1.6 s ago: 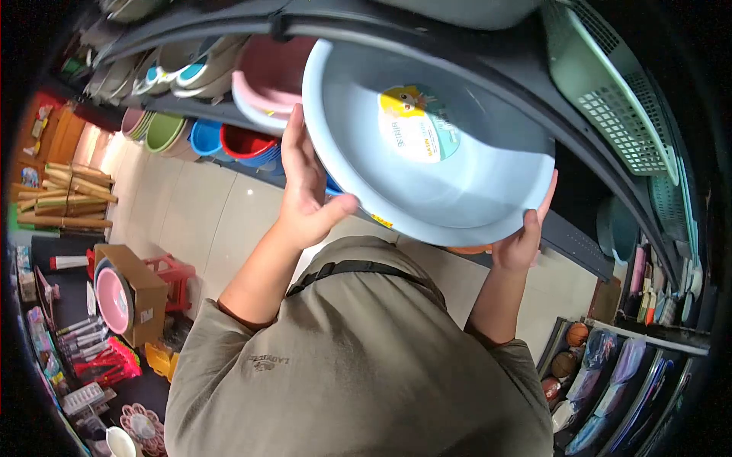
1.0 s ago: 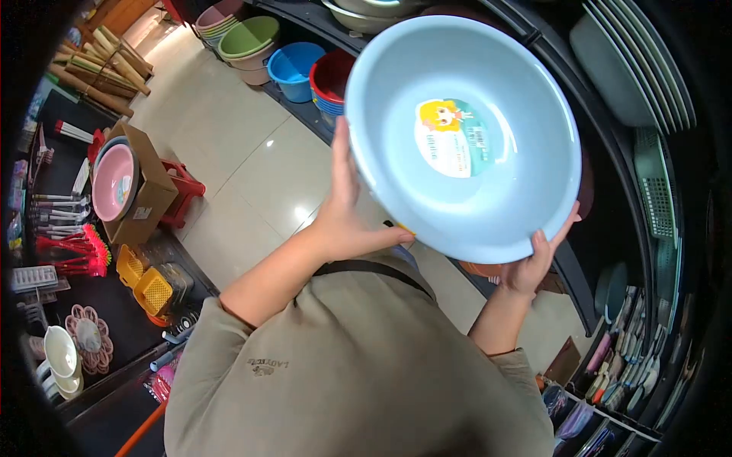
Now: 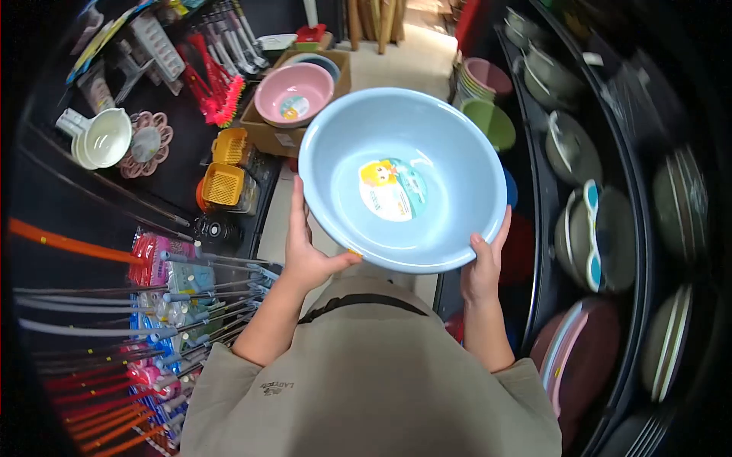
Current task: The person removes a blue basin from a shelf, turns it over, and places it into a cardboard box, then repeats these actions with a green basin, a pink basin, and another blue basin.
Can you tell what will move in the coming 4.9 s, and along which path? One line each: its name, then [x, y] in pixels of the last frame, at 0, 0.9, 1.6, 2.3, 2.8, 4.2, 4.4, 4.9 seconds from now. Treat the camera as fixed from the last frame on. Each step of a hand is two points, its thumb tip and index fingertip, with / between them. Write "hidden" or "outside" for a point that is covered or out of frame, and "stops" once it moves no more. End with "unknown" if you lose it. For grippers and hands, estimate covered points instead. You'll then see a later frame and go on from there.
light blue plastic basin: [400, 182] [322, 100] [276, 91] [286, 78] [292, 84] [304, 78] stops
left hand: [364, 255]/[296, 175] [269, 121]/[261, 116] [241, 121]/[236, 117] [261, 105]/[249, 101] [269, 117]/[255, 113] [265, 156]/[260, 144] [291, 163]/[290, 147] [353, 224]/[363, 203]
right hand: [475, 230]/[502, 204] [365, 115]/[397, 93] [304, 91]/[326, 69] [317, 76]/[330, 69] [320, 76]/[328, 76] [277, 36]/[270, 53] [314, 93]/[297, 107] [366, 390]/[326, 340]

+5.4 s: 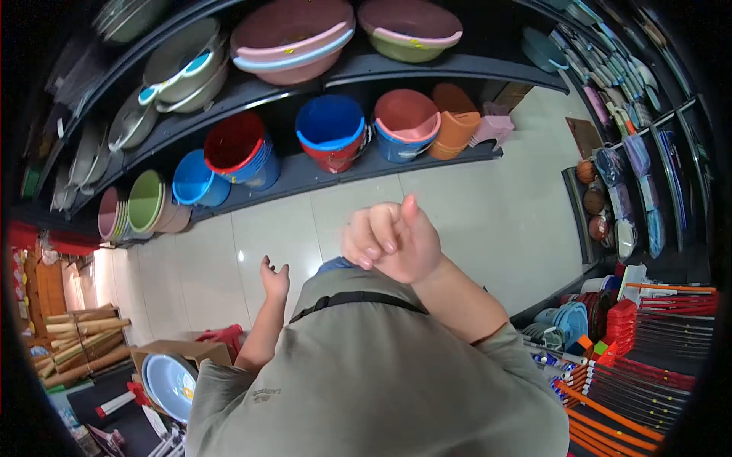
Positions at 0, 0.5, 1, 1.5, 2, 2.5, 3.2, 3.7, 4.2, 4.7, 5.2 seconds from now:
pink plastic basin: [409, 23] [409, 23] [409, 23] [409, 23] [432, 36] [439, 39] [460, 20] [453, 23] [414, 79] [352, 309] [263, 362]
left hand: [285, 265]/[264, 257] [340, 173]/[323, 159] [373, 107]/[360, 95] [394, 59]/[378, 53] [400, 40]/[377, 34] [406, 42]/[383, 32] [442, 24]/[409, 13] [468, 59]/[420, 40] [442, 140]/[359, 154] [428, 312]/[369, 388] [329, 400]/[321, 407]
right hand: [417, 197]/[394, 250] [434, 151]/[434, 137] [460, 102]/[454, 106] [476, 30]/[472, 30] [459, 21]/[456, 16] [463, 17]/[458, 13] [494, 11]/[480, 8] [500, 22]/[480, 15] [459, 41]/[429, 28] [348, 176]/[295, 159] [231, 288]/[188, 282]

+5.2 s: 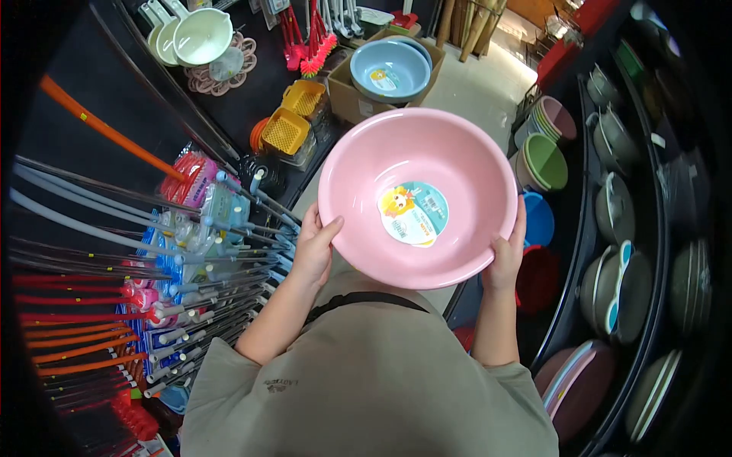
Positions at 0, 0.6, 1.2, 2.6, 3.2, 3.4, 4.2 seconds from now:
pink plastic basin: [417, 200] [401, 152] [381, 77] [388, 75] stops
left hand: [340, 219]/[331, 198] [357, 164]/[335, 151] [339, 68]/[329, 54] [359, 87]/[341, 82] [334, 115]/[325, 109] [333, 119]/[327, 113] [407, 235]/[415, 222]
right hand: [493, 236]/[516, 198] [464, 151]/[474, 127] [424, 68]/[435, 69] [418, 67]/[416, 71] [403, 107]/[397, 110] [403, 111]/[398, 115] [416, 312]/[413, 313]

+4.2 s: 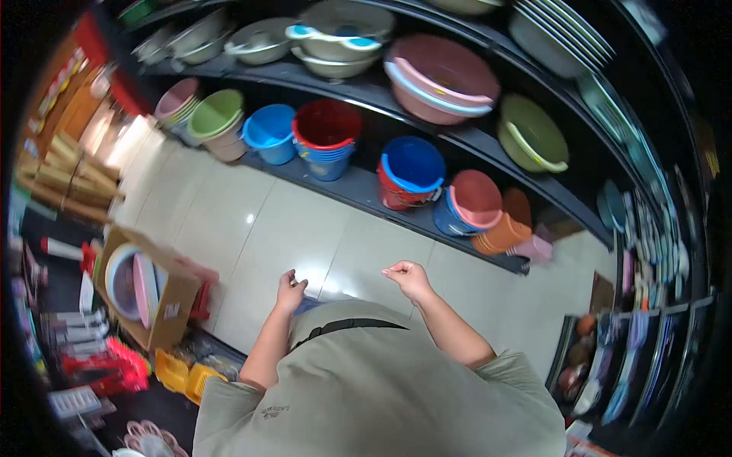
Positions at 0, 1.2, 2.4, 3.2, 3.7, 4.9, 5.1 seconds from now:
light green plastic basin: [533, 133] [533, 133] [534, 157] [552, 157] [558, 146] [372, 349] [339, 357]
left hand: [304, 281]/[291, 271] [482, 162]/[477, 153] [509, 128]/[502, 122] [534, 128]/[525, 116] [553, 153]/[535, 132] [418, 388]/[393, 391] [390, 392]/[368, 397]
right hand: [383, 271]/[385, 273] [513, 216]/[512, 217] [575, 151]/[571, 147] [587, 152]/[584, 150] [595, 164]/[590, 158] [429, 222]/[436, 233] [367, 239]/[372, 237]

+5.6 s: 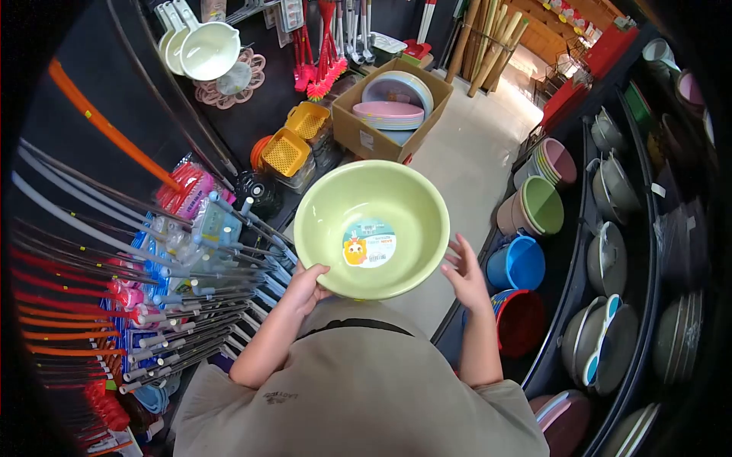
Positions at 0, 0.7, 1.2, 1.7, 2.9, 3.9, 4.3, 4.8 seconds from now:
light green plastic basin: [371, 231] [390, 153] [379, 100] [385, 85] [391, 96] [398, 100] stops
left hand: [324, 267]/[317, 250] [351, 166]/[344, 165] [344, 93]/[346, 108] [356, 69]/[356, 90] [363, 98]/[353, 103] [325, 146]/[324, 151] [307, 166]/[306, 170] [331, 156]/[329, 158]
right hand: [442, 267]/[456, 238] [414, 188]/[433, 158] [400, 110]/[416, 101] [408, 80]/[417, 79] [406, 97]/[415, 96] [428, 157]/[432, 162] [403, 243]/[405, 251] [400, 220]/[396, 223]

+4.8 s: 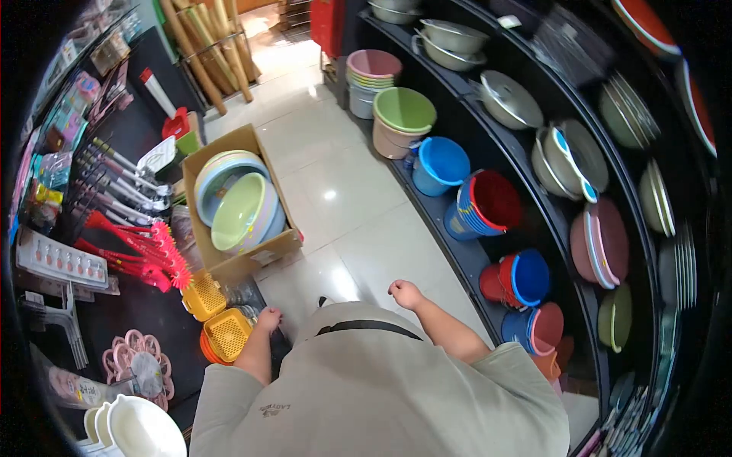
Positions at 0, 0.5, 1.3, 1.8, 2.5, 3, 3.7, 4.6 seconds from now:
light green plastic basin: [615, 318] [615, 318] [615, 318] [615, 318] [615, 318] [615, 318] [611, 327] [620, 334]
left hand: [280, 313]/[282, 316] [334, 340]/[332, 341] [438, 301]/[433, 302] [473, 268]/[468, 268] [552, 290]/[548, 291] [606, 298]/[595, 292] [606, 307]/[602, 306] [602, 345]/[604, 324]
right hand: [392, 289]/[390, 292] [451, 383]/[451, 386] [462, 397]/[453, 403] [507, 353]/[508, 354] [536, 370]/[531, 369] [616, 345]/[613, 344] [622, 331]/[619, 327] [607, 367]/[605, 358]

